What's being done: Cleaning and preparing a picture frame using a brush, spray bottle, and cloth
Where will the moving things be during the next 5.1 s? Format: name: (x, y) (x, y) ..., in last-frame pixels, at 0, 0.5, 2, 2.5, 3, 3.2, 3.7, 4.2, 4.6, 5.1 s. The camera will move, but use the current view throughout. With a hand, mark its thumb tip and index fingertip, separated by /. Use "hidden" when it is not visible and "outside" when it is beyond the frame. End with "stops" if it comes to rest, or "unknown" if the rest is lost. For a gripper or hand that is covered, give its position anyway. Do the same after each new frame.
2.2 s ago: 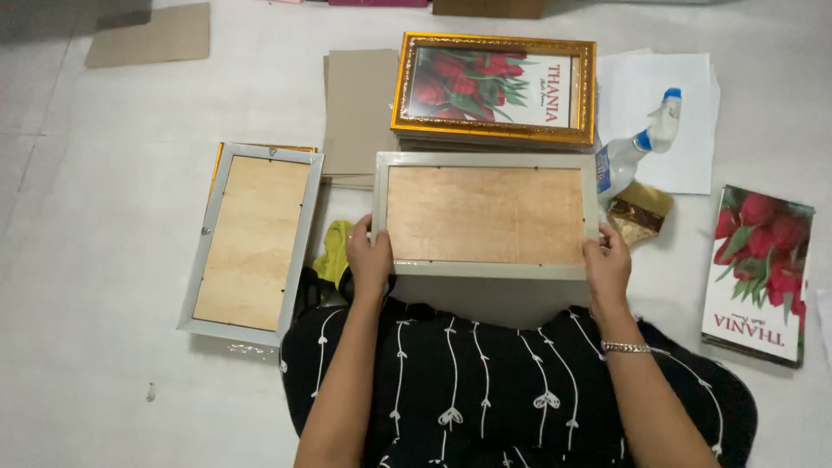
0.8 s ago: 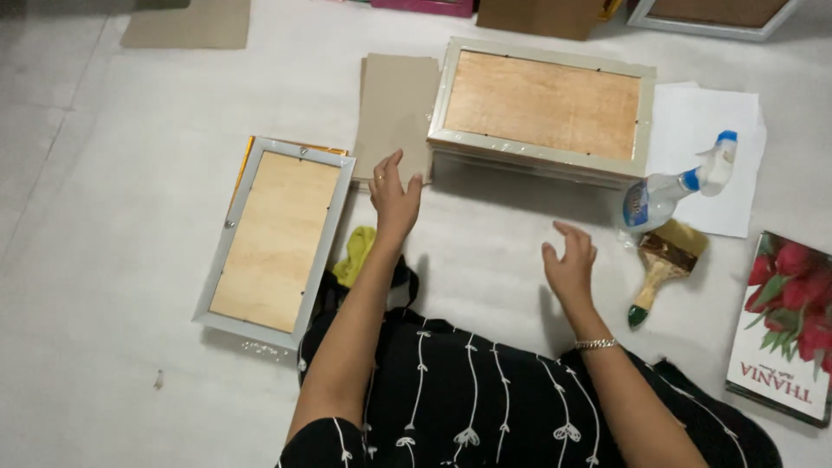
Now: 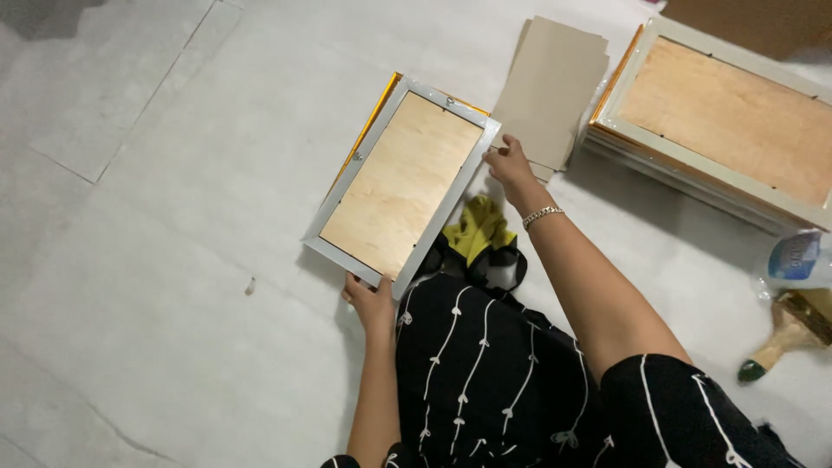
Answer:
silver-gray picture frame with wooden backing: (402, 185) (391, 197) (656, 284) (650, 288) (646, 288) (645, 290) (652, 293) stops
wide paintbrush with green-tipped wooden handle: (796, 328) (796, 328) (796, 328) (796, 328) (796, 328) (796, 328) (806, 319) outside outside (823, 299)
left hand: (390, 277)/(352, 271) (354, 277)/(332, 278) (547, 254)/(534, 234) (549, 260)/(536, 235) (538, 261)/(524, 242) (539, 264)/(526, 247) (541, 269)/(523, 245) (541, 268)/(524, 245) (543, 262)/(525, 254) (543, 262)/(524, 255)
right hand: (482, 153)/(505, 137) (482, 148)/(486, 145) (719, 343)/(726, 345) (712, 343)/(732, 348) (710, 346)/(738, 340) (707, 347)/(734, 343) (750, 364)/(792, 363) outside outside (831, 288)/outside

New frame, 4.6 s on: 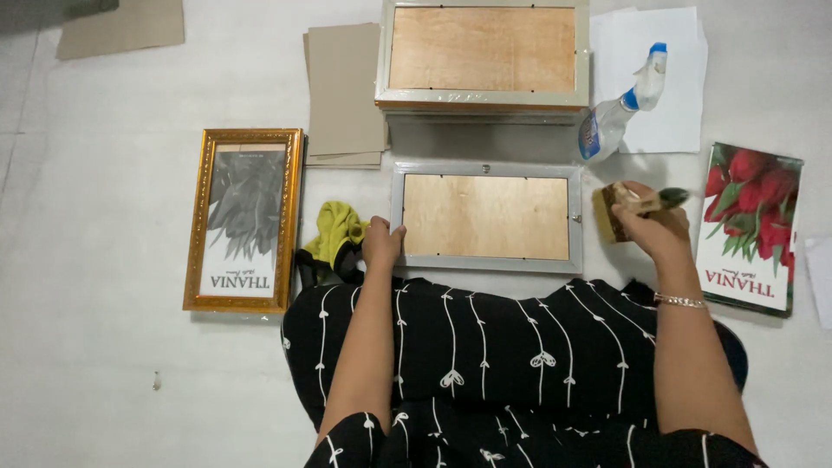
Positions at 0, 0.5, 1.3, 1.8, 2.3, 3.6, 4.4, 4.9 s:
wide paintbrush with green-tipped wooden handle: (630, 209) (602, 169) (608, 163) (621, 257) (453, 247) (424, 226) (431, 192) (470, 175)
left hand: (400, 229)/(386, 227) (405, 228)/(390, 228) (407, 229)/(393, 230) (402, 227)/(393, 231) (378, 208)/(403, 230) (366, 207)/(398, 223) (377, 206)/(403, 225) (370, 208)/(397, 225)
right hand: (621, 212)/(626, 190) (583, 161)/(598, 141) (585, 156)/(605, 131) (615, 265)/(602, 240) (450, 263)/(442, 243) (417, 237)/(412, 214) (415, 197)/(424, 189) (474, 186)/(470, 171)

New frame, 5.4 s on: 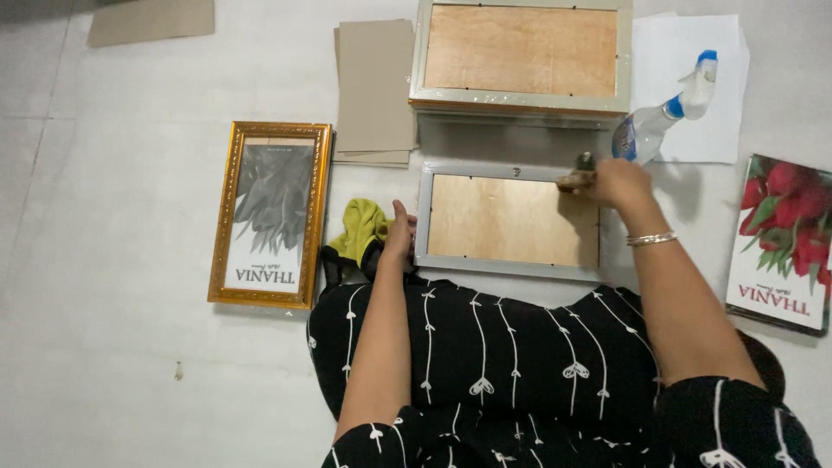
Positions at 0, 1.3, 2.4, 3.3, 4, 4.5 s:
wide paintbrush with green-tipped wooden handle: (578, 178) (526, 170) (470, 193) (580, 208) (604, 235) (459, 228)
right hand: (581, 191)/(598, 184) (518, 171)/(521, 143) (458, 199)/(463, 173) (563, 212)/(570, 204) (594, 241)/(599, 218) (447, 233)/(453, 206)

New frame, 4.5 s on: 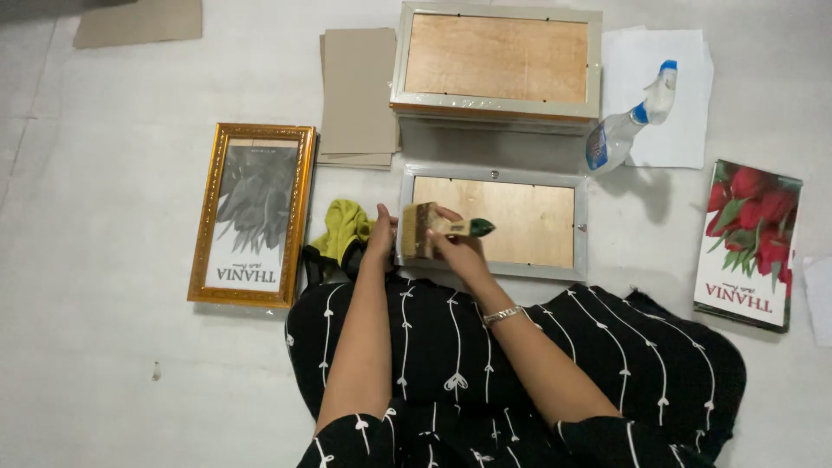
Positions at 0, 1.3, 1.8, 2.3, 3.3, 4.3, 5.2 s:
wide paintbrush with green-tipped wooden handle: (437, 229) (519, 221) (497, 210) (543, 200) (553, 191) (540, 234) (509, 151)
left hand: (382, 203)/(402, 222) (389, 203)/(402, 223) (393, 202)/(400, 222) stops
right hand: (424, 233)/(431, 208) (508, 226)/(513, 201) (485, 212)/(492, 186) (530, 204)/(541, 186) (550, 193)/(557, 172) (541, 234)/(536, 221) (506, 163)/(506, 155)

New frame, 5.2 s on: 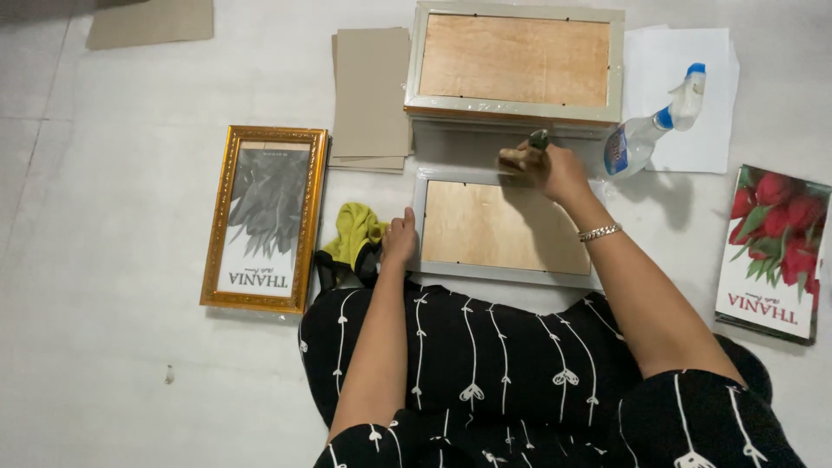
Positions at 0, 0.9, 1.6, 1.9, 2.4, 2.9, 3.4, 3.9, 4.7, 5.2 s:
wide paintbrush with green-tipped wooden handle: (521, 156) (447, 214) (449, 151) (435, 229) (449, 221) (490, 188) (542, 151) (547, 187) (586, 171) (597, 182)
right hand: (519, 168)/(519, 160) (445, 217)/(444, 207) (444, 162)/(453, 164) (431, 229)/(433, 222) (445, 224)/(443, 214) (485, 195)/(488, 183) (536, 162)/(538, 149) (544, 189)/(549, 184) (578, 180)/(584, 166) (593, 187)/(600, 177)

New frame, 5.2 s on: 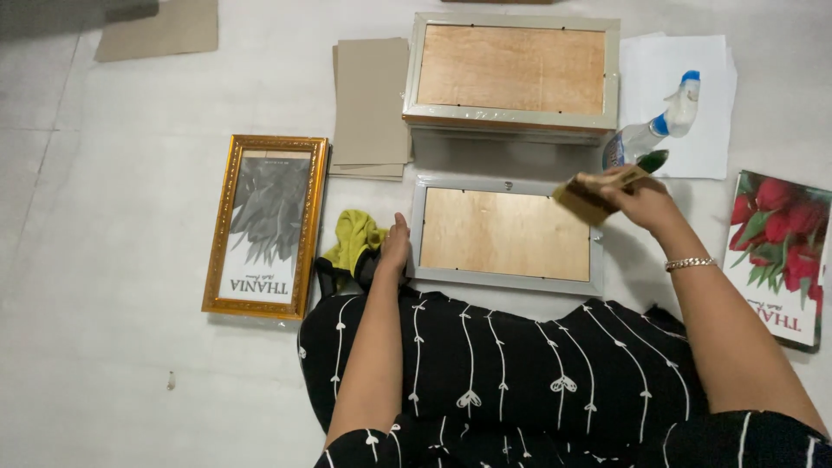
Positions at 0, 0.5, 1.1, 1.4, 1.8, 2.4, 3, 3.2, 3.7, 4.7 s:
wide paintbrush with green-tipped wooden handle: (601, 190) (595, 247) (560, 198) (445, 208) (498, 213) (571, 243) (458, 240) (545, 244) (530, 257) (627, 245)
right hand: (597, 195)/(604, 185) (600, 247)/(595, 245) (564, 207)/(565, 194) (449, 216)/(450, 197) (488, 217)/(494, 216) (562, 247)/(566, 232) (451, 244)/(455, 229) (538, 249)/(542, 232) (522, 260)/(526, 246) (625, 252)/(630, 233)

